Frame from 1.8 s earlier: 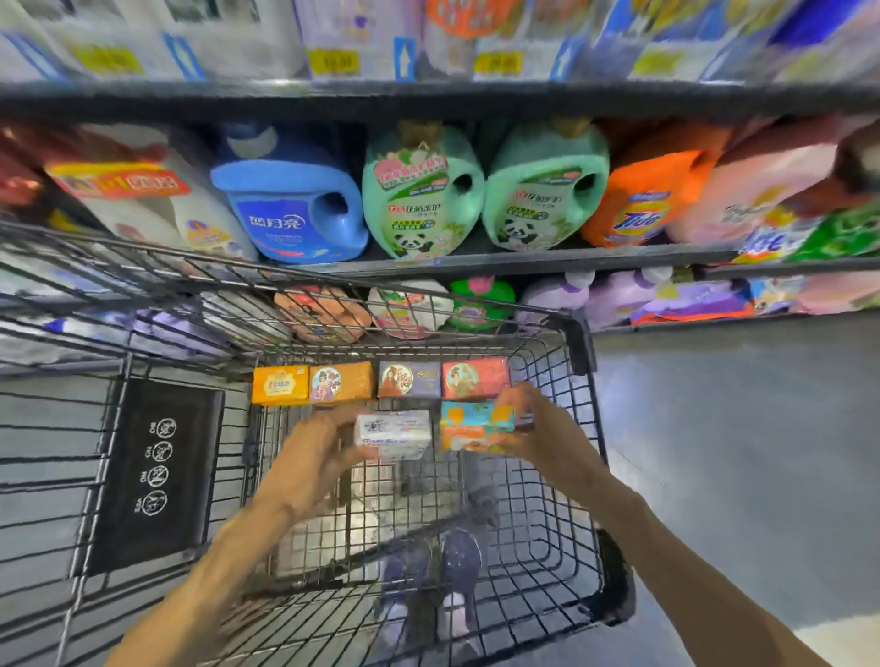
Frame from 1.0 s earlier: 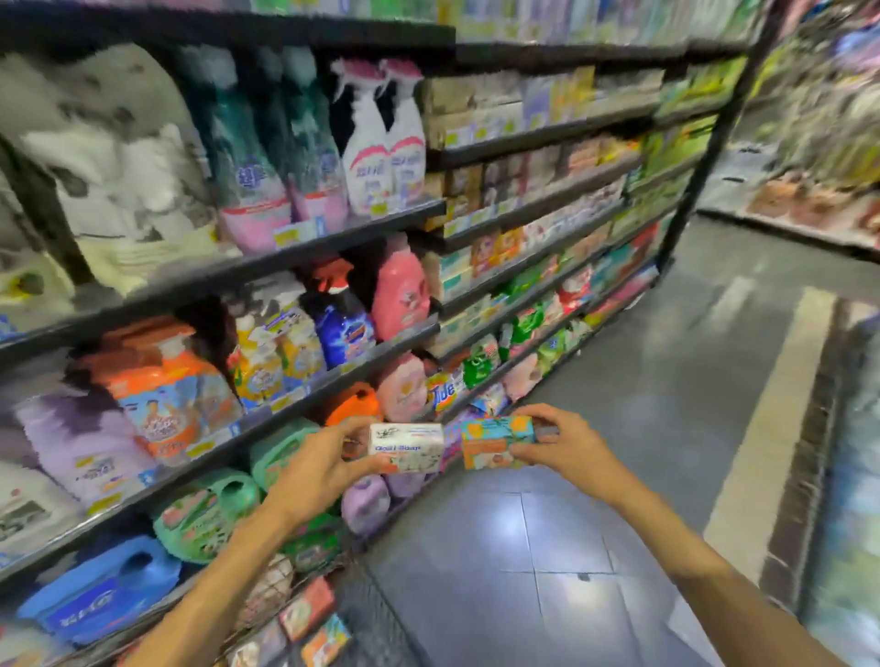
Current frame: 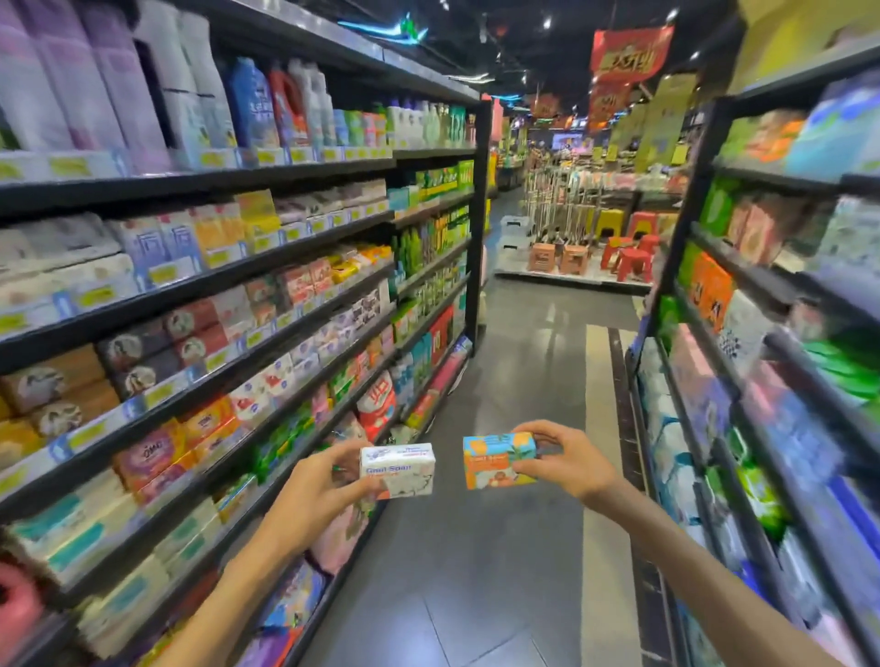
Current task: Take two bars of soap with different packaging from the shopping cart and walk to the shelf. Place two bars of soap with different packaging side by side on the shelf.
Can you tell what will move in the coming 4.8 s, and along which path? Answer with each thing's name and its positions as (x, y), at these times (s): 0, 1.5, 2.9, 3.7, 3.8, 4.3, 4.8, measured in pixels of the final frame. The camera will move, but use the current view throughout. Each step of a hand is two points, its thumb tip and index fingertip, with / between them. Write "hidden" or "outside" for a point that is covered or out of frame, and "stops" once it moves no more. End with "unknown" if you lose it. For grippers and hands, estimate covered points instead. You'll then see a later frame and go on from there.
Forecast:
white goat soap box: (399, 469) (259, 299) (254, 312) (253, 313) (253, 312) (256, 312) (265, 305)
teal and orange soap box: (499, 461) (293, 281) (281, 296) (281, 296) (281, 295) (282, 296) (290, 291)
left hand: (383, 485)/(382, 453) (250, 313)/(237, 305) (242, 323)/(233, 313) (241, 324)/(231, 315) (242, 322)/(231, 315) (245, 321)/(228, 315) (256, 361)/(230, 355)
right hand: (516, 472)/(515, 441) (300, 284)/(290, 276) (289, 302)/(280, 286) (286, 308)/(276, 302) (287, 308)/(275, 303) (289, 309)/(277, 302) (265, 346)/(245, 341)

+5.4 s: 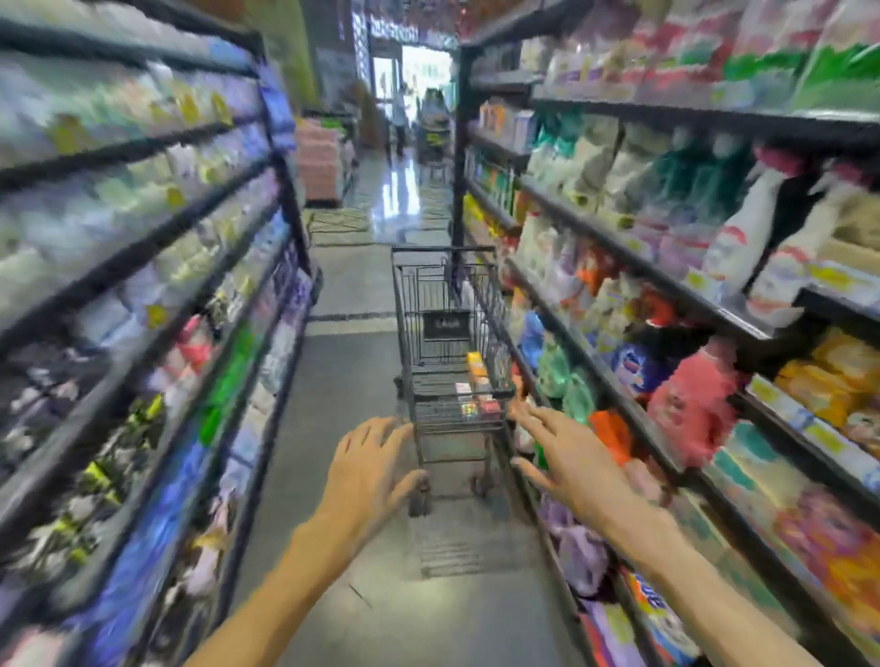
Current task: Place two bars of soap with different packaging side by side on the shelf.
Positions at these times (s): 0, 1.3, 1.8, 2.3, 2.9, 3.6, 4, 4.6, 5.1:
white goat soap box: (463, 392) (463, 392) (463, 392) (463, 392) (463, 392) (456, 390) (455, 392) (452, 391) (452, 375)
left hand: (421, 473)/(409, 436) (332, 264)/(329, 253) (402, 249)/(411, 241) (452, 287)/(466, 285) (453, 367)/(463, 369) (451, 385)/(461, 379) (450, 386)/(463, 383) (446, 385)/(457, 383) (448, 366)/(458, 371)
right hand: (518, 469)/(522, 425) (365, 253)/(369, 236) (422, 247)/(436, 237) (465, 287)/(484, 284) (462, 368)/(474, 373) (459, 394)/(470, 400) (465, 397)/(471, 402) (455, 402)/(464, 404) (455, 391)/(464, 390)

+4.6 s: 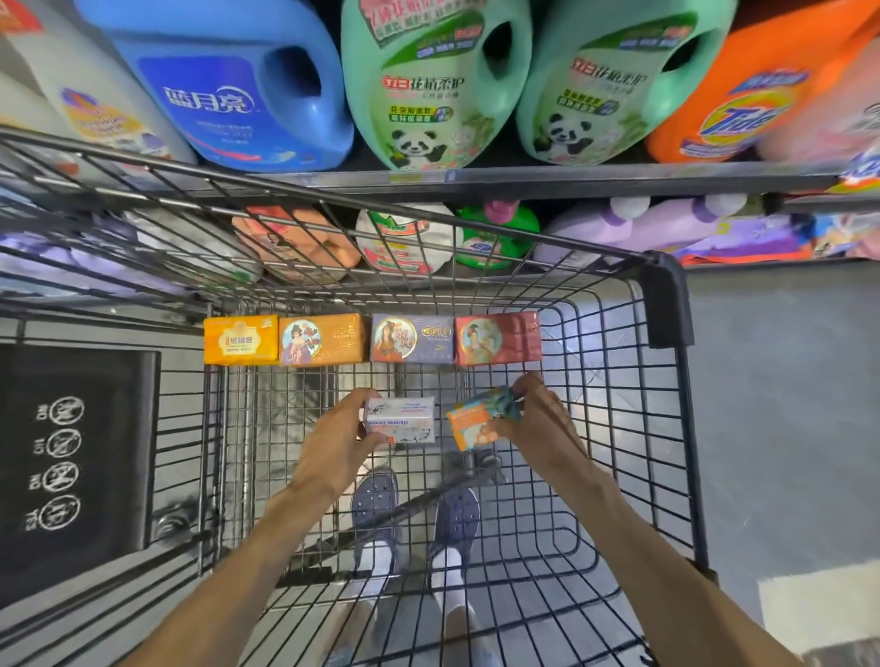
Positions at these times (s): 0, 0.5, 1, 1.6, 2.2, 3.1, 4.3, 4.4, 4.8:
white goat soap box: (400, 419) (398, 431) (833, 429) hidden hidden hidden hidden hidden hidden
teal and orange soap box: (483, 418) (487, 420) outside hidden hidden hidden hidden hidden hidden
left hand: (385, 440)/(380, 403) (386, 453)/(376, 407) (732, 491)/(747, 339) unknown
right hand: (496, 424)/(510, 398) (511, 434)/(511, 405) outside unknown

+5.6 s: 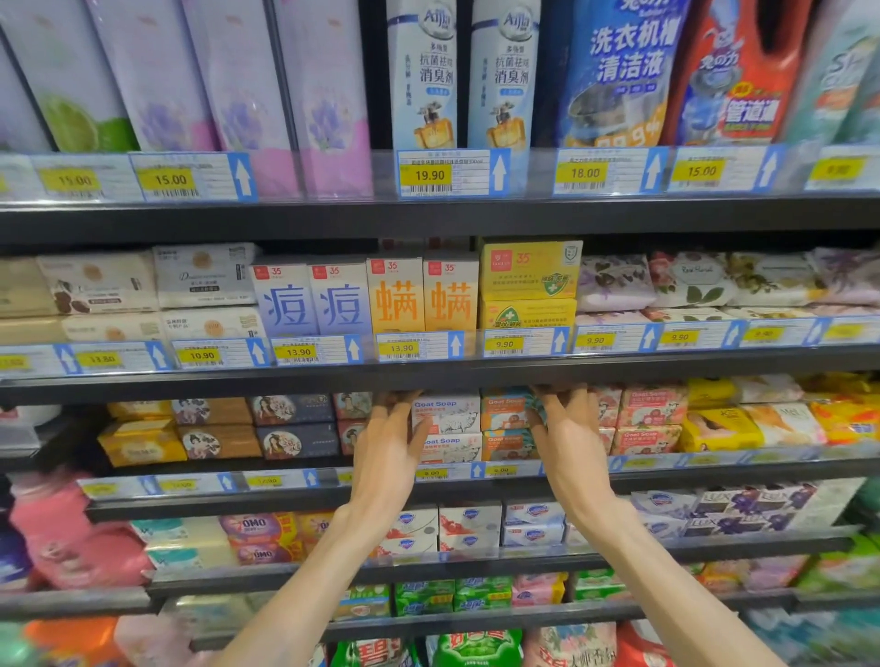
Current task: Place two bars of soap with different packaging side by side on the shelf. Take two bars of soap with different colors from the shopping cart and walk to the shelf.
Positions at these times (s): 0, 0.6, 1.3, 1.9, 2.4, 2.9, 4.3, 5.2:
left hand: (427, 418)/(416, 397) (417, 443)/(400, 406) outside unknown
right hand: (538, 422)/(539, 389) (503, 436)/(501, 414) outside unknown

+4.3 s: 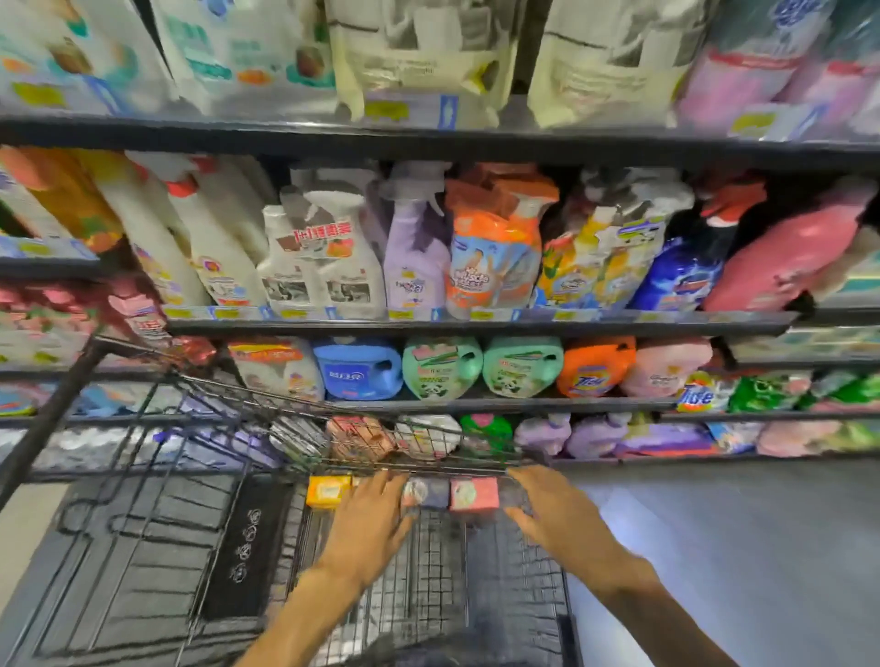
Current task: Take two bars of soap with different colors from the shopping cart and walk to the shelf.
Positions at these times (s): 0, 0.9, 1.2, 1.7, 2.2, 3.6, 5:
blue-purple soap box: (426, 492) (426, 492) (426, 501) (421, 510) (411, 500) outside outside
pinkish-red soap box: (474, 494) (474, 494) (473, 494) (474, 500) (476, 500) outside outside
left hand: (414, 509)/(407, 476) (419, 507)/(410, 477) (417, 506)/(411, 478) (416, 514)/(411, 488) (397, 513)/(395, 485) outside outside
right hand: (509, 504)/(504, 469) (480, 513)/(489, 496) (481, 488)/(494, 481) (480, 496)/(493, 479) (498, 507)/(493, 493) outside outside

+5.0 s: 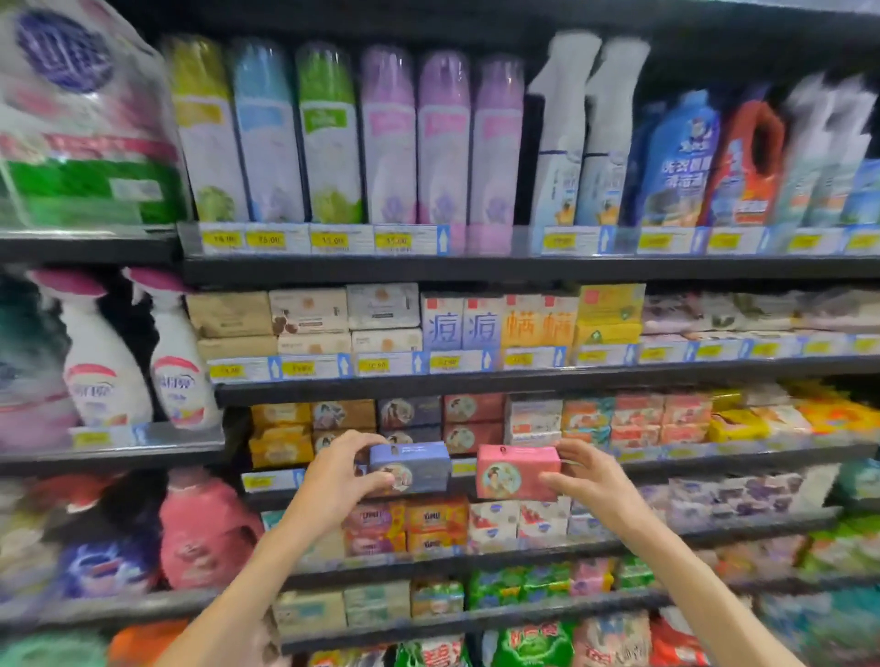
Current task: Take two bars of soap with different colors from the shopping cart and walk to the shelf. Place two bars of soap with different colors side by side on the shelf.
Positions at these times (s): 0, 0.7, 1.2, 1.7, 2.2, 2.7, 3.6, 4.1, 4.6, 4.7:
blue-purple soap box: (410, 468) (405, 442) (405, 444) (406, 444) (410, 444) (409, 443) (414, 448) hidden hidden hidden
pinkish-red soap box: (518, 472) (474, 434) (471, 431) (467, 440) (469, 440) (465, 438) (479, 445) hidden hidden hidden
left hand: (395, 478)/(388, 445) (395, 446)/(388, 421) (393, 445)/(386, 427) (393, 446)/(386, 426) (394, 444)/(387, 425) (397, 445)/(389, 426) (336, 549)/(327, 513) outside unknown
right hand: (545, 482)/(549, 455) (497, 443)/(503, 420) (491, 435)/(497, 413) (503, 470)/(490, 436) (494, 452)/(486, 437) (488, 454)/(487, 438) (409, 517)/(402, 494) outside unknown

